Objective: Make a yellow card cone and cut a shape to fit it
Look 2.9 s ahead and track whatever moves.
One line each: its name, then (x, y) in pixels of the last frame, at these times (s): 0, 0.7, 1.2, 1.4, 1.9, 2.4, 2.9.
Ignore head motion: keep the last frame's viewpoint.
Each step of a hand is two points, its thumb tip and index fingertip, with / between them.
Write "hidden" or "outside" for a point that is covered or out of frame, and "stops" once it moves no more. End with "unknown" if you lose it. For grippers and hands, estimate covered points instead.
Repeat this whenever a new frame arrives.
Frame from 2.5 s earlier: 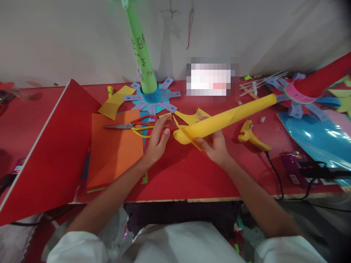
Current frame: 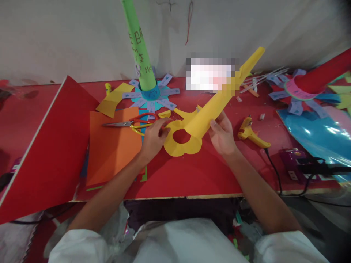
yellow card cone: (218, 104) (184, 121) (148, 116) (127, 110) (119, 109) stops
yellow flower-shaped card ring: (182, 137) (131, 115) stops
scissors with red and yellow handles: (131, 123) (131, 123) (131, 123) (131, 123) (139, 129) (159, 133) (174, 134)
left hand: (168, 128)/(169, 121) (152, 119)/(157, 109) (145, 112)/(155, 113) (120, 101)/(132, 101) (112, 97)/(119, 99) (119, 100)/(124, 102) (118, 99)/(123, 101)
right hand: (211, 120)/(206, 109) (190, 134)/(187, 120) (181, 131)/(175, 130) (159, 130)/(156, 129) (153, 125)/(147, 127) (174, 138)/(174, 133) (198, 133)/(187, 134)

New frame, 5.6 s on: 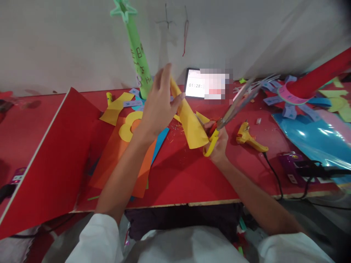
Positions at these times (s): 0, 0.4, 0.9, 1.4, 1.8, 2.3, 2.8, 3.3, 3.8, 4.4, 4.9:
yellow card cone: (188, 120) (203, 114) (171, 76) (128, 50) (149, 55) (154, 57) (155, 59) (147, 57) (149, 60) stops
scissors with red and yellow handles: hidden (238, 121) (215, 128) (188, 143) stops
left hand: (185, 96)/(180, 67) (197, 100)/(183, 90) (187, 87)/(180, 84) (140, 54)/(132, 38) (163, 62)/(152, 44) (166, 63)/(160, 50) (165, 63)/(158, 49) (156, 55)/(144, 41) (161, 58)/(146, 42) (164, 63)/(147, 41) (158, 57)/(147, 43)

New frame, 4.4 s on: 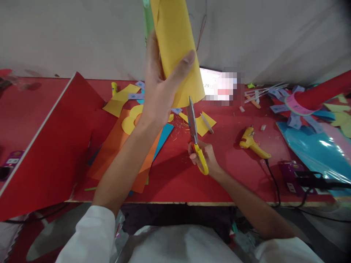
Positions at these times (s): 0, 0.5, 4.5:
yellow card cone: (177, 50) (175, 50) (167, 50)
left hand: (191, 53)/(176, 25) (187, 45)/(177, 27) (173, 37)/(160, 14)

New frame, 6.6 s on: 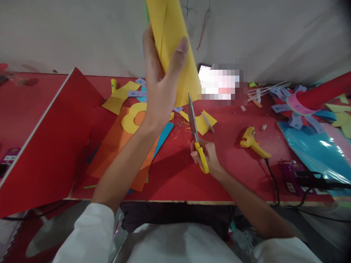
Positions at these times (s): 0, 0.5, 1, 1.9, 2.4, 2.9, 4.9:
yellow card cone: (173, 48) (172, 49) (170, 50) (166, 49) (165, 48) hidden (173, 54)

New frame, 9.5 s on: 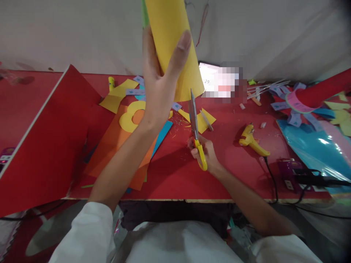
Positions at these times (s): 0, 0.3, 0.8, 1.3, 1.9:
yellow card cone: (173, 45) (175, 46) (175, 46) (163, 44) (169, 47)
left hand: (184, 34)/(184, 27) (185, 33)/(181, 29) (184, 32)/(181, 26) (171, 24)/(168, 27) (183, 32)/(178, 39)

